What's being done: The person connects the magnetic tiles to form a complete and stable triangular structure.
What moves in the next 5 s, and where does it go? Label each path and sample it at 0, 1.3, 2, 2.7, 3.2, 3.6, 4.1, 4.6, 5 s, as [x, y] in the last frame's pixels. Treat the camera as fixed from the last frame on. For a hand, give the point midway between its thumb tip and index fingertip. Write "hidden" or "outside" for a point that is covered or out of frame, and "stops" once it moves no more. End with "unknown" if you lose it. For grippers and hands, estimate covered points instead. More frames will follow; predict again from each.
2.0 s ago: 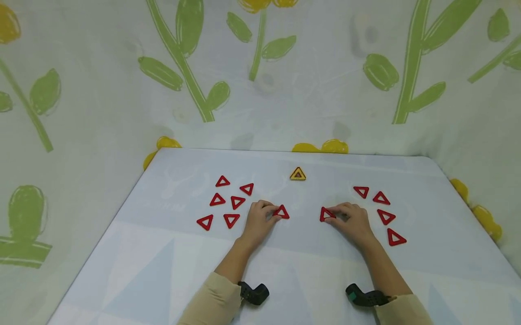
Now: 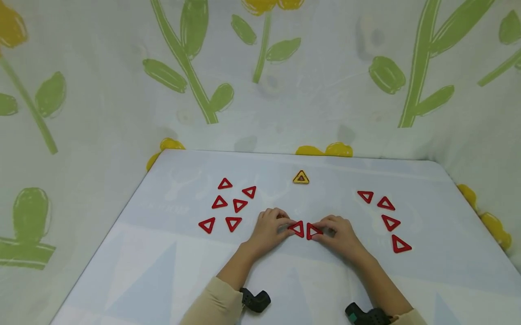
red and yellow triangular magnetic tile: [233, 223] [233, 223] [233, 223] [233, 223] [236, 227] [244, 229] [254, 232] [263, 232] [271, 233]
left hand: [294, 229] [291, 232] [253, 224] [229, 226] [235, 229] [243, 232] [253, 233] [262, 234] [268, 233]

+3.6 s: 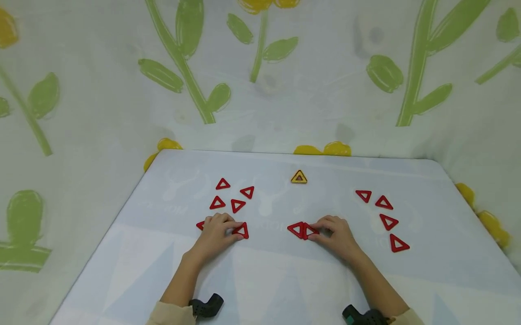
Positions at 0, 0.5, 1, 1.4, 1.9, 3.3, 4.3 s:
red and yellow triangular magnetic tile: [242, 230] [252, 232] [261, 233] [268, 233] [278, 234] [288, 233] [288, 233]
left hand: [241, 233] [251, 234] [260, 234] [266, 234] [276, 235] [280, 226] [235, 203]

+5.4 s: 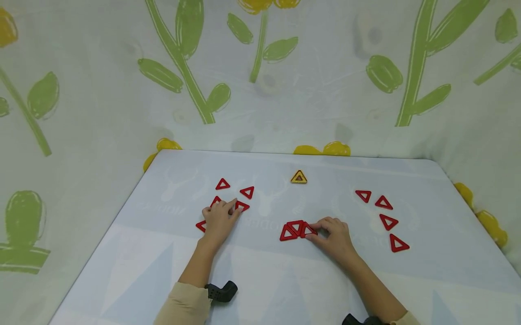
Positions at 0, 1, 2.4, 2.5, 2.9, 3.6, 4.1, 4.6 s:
red and yellow triangular magnetic tile: [241, 208] [257, 213] [287, 215] stops
left hand: [237, 205] [256, 212] [285, 215] [286, 215] [287, 217] stops

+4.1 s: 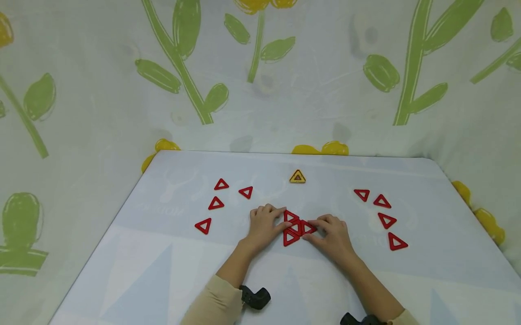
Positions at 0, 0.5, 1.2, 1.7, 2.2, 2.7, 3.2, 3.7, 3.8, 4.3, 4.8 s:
red and yellow triangular magnetic tile: [290, 218] [288, 218] [288, 219] [289, 217] [291, 218] [293, 219] [296, 221] [297, 221] [297, 221] [297, 224] [297, 227]
left hand: [287, 216] [285, 219] [285, 221] [285, 219] [288, 219] [290, 223] [291, 224] [292, 225] [292, 225] [291, 225] [288, 233]

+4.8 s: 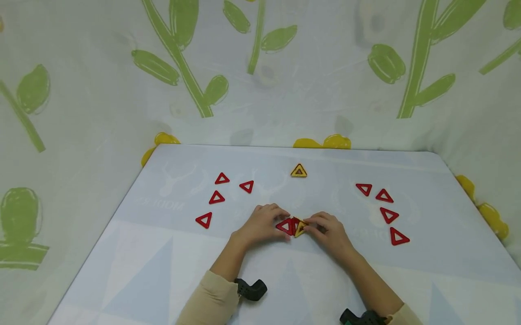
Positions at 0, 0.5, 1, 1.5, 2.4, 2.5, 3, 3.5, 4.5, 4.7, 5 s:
red and yellow triangular magnetic tile: [297, 227] [296, 227] [296, 227] [296, 227] [296, 226] [296, 226] [297, 222] [297, 214] [300, 190] [301, 187] [301, 185]
red and yellow triangular magnetic tile: [300, 228] [298, 230] [297, 229] [297, 229] [297, 227] [296, 227] [296, 222] [297, 214] [299, 190] [300, 187] [300, 185]
red and yellow triangular magnetic tile: [286, 227] [285, 226] [287, 223] [291, 222] [293, 222] [293, 222] [293, 218] [295, 212] [298, 187] [297, 184] [298, 183]
red and yellow triangular magnetic tile: [298, 222] [298, 224] [297, 223] [298, 223] [299, 222] [300, 222] [300, 218] [301, 212] [303, 188] [303, 184] [303, 183]
left hand: [288, 228] [281, 229] [284, 224] [289, 226] [291, 228] [291, 228] [291, 221] [291, 215] [293, 190] stops
right hand: [303, 228] [303, 231] [303, 232] [303, 233] [303, 232] [303, 232] [301, 228] [302, 220] [305, 193] [306, 190] [306, 188]

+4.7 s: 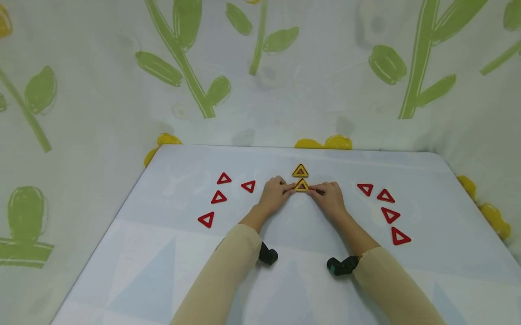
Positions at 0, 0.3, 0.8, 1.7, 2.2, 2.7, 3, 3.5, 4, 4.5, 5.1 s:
red triangular magnetic tile: [207, 219] [207, 219] [207, 219] [207, 219] [207, 219] [207, 219] [207, 220] [210, 224] [217, 223] [226, 223] [239, 225]
red triangular magnetic tile: [400, 237] [400, 237] [400, 237] [400, 237] [400, 237] [400, 237] [399, 237] [394, 238] [386, 238] [375, 238] [359, 236]
left hand: [294, 188] [293, 186] [287, 192] [249, 211] [215, 216] [198, 220] [202, 224] [204, 227] [213, 226] [221, 225] [234, 228]
right hand: [307, 190] [308, 189] [313, 196] [354, 213] [391, 226] [408, 236] [400, 238] [394, 240] [387, 240] [376, 240] [359, 238]

